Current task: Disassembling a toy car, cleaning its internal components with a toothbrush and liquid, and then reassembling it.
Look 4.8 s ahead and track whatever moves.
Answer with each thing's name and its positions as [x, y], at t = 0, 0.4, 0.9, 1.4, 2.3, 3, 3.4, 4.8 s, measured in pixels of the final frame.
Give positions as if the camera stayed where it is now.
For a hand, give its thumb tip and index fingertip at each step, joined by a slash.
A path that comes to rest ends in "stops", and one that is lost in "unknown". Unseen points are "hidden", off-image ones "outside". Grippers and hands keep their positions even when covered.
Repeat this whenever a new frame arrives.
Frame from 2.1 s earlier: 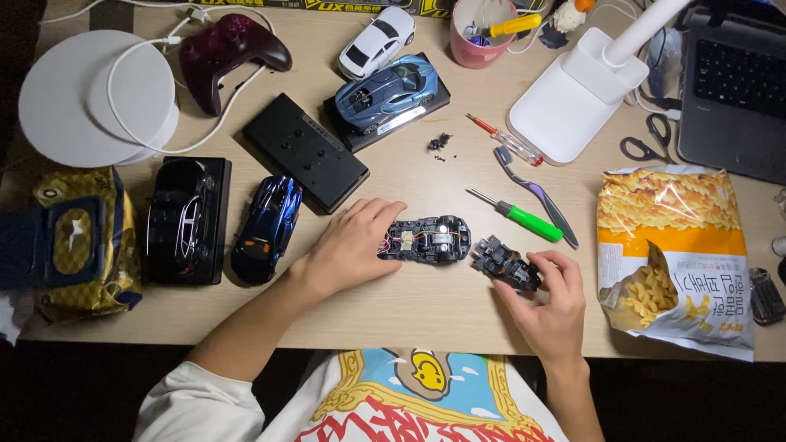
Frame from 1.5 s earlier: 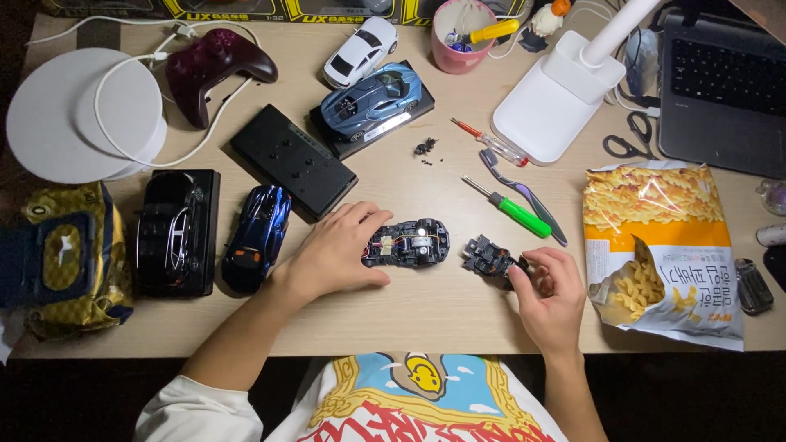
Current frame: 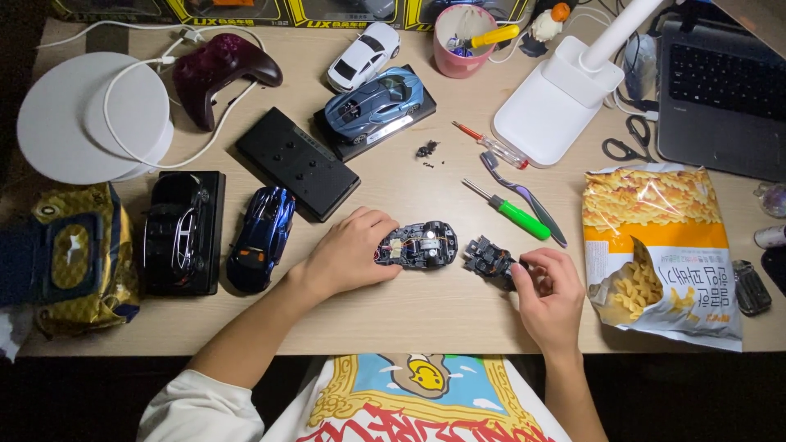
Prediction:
black toy car chassis with wires: [407, 246] [406, 246] [413, 242] [418, 248] [434, 229] [433, 228] [427, 219] [413, 241]
black toy car interior piece: [496, 263] [496, 263] [515, 263] stops
left hand: [394, 267]/[398, 227] [397, 268]/[401, 218] [401, 264]/[409, 222] [402, 268]/[413, 222] [406, 259]/[394, 179] [394, 254]/[390, 174] [413, 247]/[405, 183] [421, 245]/[428, 229]
right hand: [517, 263]/[522, 258] [516, 263]/[521, 257] [484, 277]/[510, 240] [443, 277]/[454, 224] [463, 266]/[490, 210] [457, 268]/[481, 201] [457, 257]/[487, 199] [419, 230]/[417, 227]

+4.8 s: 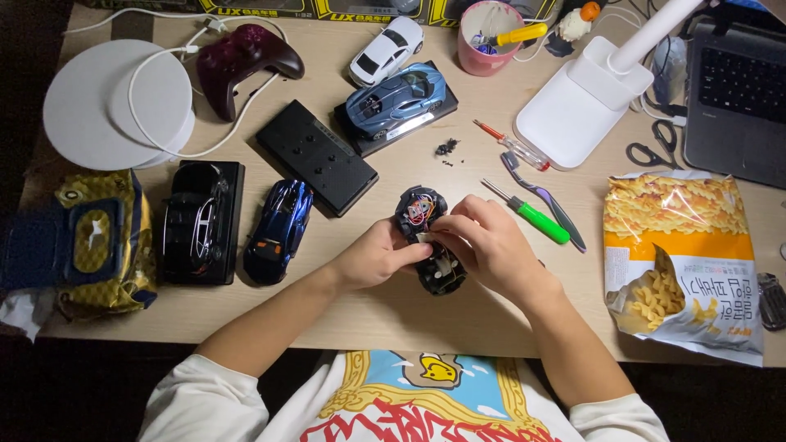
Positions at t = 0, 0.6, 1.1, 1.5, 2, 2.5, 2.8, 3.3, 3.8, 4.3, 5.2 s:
red and clear screwdriver: [513, 145] [513, 145] [513, 145] [513, 145] [513, 145] [513, 145] [513, 145] [513, 145] [513, 145] [512, 145] [499, 205]
left hand: [437, 245]/[444, 229] [435, 248]/[442, 230] [435, 249]/[441, 228] [433, 243]/[438, 223] [431, 243]/[437, 221] [433, 240]/[436, 216] [432, 239]/[436, 216] [433, 238]/[435, 213] [430, 227]/[426, 211] [425, 226]/[424, 210] [420, 222]/[420, 203]
right hand: [437, 230]/[435, 226] [434, 229]/[432, 225] [432, 233]/[434, 230] [434, 227]/[434, 224] [434, 227]/[435, 226] [433, 230]/[437, 226] [433, 228]/[435, 232] [431, 232]/[431, 232] [427, 239]/[424, 237] [539, 166]/[541, 158] [537, 193]/[531, 187]

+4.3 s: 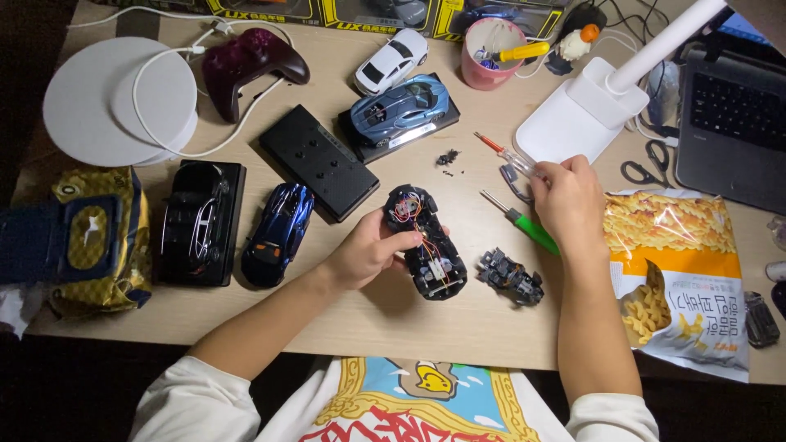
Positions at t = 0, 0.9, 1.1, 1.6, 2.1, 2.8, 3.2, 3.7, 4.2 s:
red and clear screwdriver: [512, 158] [500, 216] [483, 214] [479, 218] [481, 217] [483, 220] [482, 220] [484, 218] [558, 174]
right hand: [538, 180]/[540, 172] [537, 206]/[532, 200] [520, 203]/[513, 198] [512, 205]/[510, 207] [513, 205]/[512, 203] [508, 213]/[509, 211] [509, 212]/[510, 212] [514, 206]/[510, 205] [615, 165]/[593, 174]

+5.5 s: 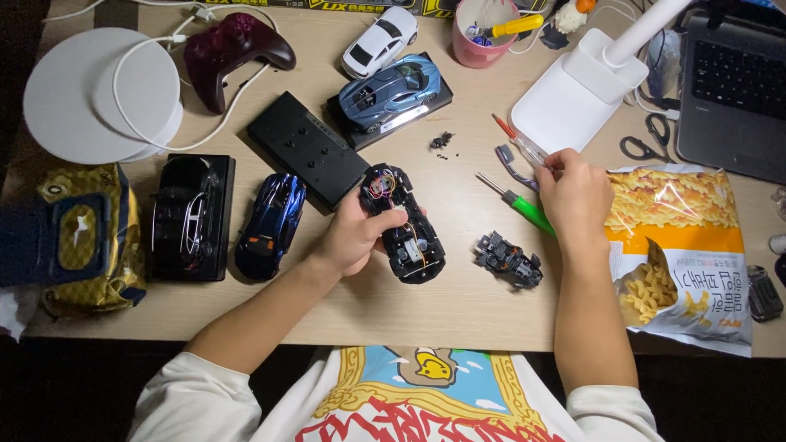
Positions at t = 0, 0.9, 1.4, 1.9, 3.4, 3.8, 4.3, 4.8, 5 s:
black toy car chassis with wires: [400, 223] [399, 221] [412, 208] [414, 210] [412, 212] [411, 209] [418, 220] [423, 221] [425, 226]
purple and grey toothbrush: [531, 185] [537, 190] [498, 204] [492, 211] [499, 221] [507, 204] [484, 213] [473, 216] [469, 225]
left hand: [418, 214]/[406, 187] [413, 205]/[401, 186] [411, 219]/[395, 170] [405, 205]/[414, 196] [401, 205]/[411, 199] [400, 202]/[409, 198] [412, 215]/[421, 208] [414, 229]/[429, 211] [411, 237]/[431, 215]
right hand: [544, 170]/[550, 166] [548, 203]/[548, 196] [514, 201]/[501, 188] [505, 211]/[498, 212] [510, 221]/[503, 222] [519, 207]/[511, 206] [498, 214]/[489, 215] [488, 219]/[480, 218] [486, 225]/[478, 227]

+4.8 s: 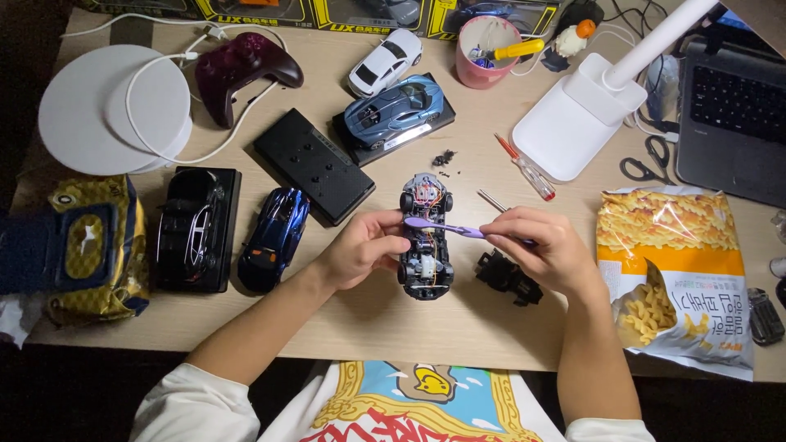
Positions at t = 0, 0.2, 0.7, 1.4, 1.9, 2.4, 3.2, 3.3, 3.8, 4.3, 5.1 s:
purple and grey toothbrush: [473, 232] [469, 241] [468, 244] [468, 241] [467, 245] [476, 230] [491, 208] [487, 208] [500, 203] [494, 211] [492, 206]
left hand: [416, 243]/[430, 225] [412, 251]/[432, 230] [410, 257]/[433, 230] [411, 263]/[431, 230] [412, 261]/[433, 231] [412, 260]/[436, 225] [405, 264]/[427, 198] [404, 264]/[426, 199] [402, 258]/[420, 189] [401, 256]/[417, 189] [398, 255]/[414, 187]
right hand: [489, 235]/[481, 234] [486, 241]/[478, 242] [484, 243]/[477, 244] [484, 241]/[474, 241] [482, 246]/[474, 246] [491, 231]/[483, 231] [506, 216]/[499, 210] [504, 216]/[496, 211] [514, 214]/[510, 205] [511, 220]/[502, 214] [517, 214]/[498, 209]

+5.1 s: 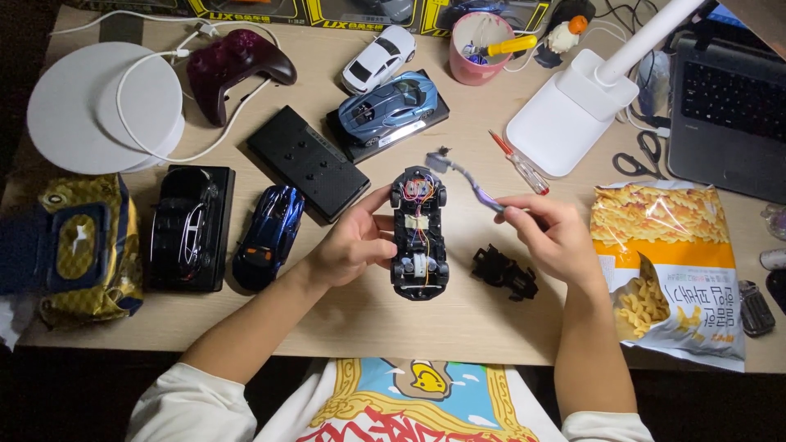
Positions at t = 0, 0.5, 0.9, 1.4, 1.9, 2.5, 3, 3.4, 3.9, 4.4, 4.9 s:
black toy car chassis with wires: [419, 233] [421, 234] [416, 233] [417, 232] [421, 241] [417, 266] [406, 205] [387, 200] [390, 210] [392, 214] [395, 219]
purple and grey toothbrush: [488, 201] [479, 210] [486, 203] [486, 208] [483, 212] [498, 215] [522, 184] [473, 221] [463, 224] stops
left hand: [395, 252]/[410, 183] [400, 254]/[413, 184] [396, 251]/[409, 181] [394, 250]/[410, 184] [400, 261]/[420, 193] [393, 267]/[430, 227] [387, 221]/[401, 187] [372, 198]/[393, 177] [379, 207]/[395, 193] [384, 209]/[398, 194] [388, 212]/[402, 197]
right hand: [513, 210]/[494, 205] [494, 220]/[480, 213] [506, 214]/[490, 206] [509, 217]/[493, 210] [503, 221]/[489, 214] [521, 220]/[506, 215] [529, 204]/[528, 190] [487, 227]/[481, 221] [470, 229]/[465, 225] stops

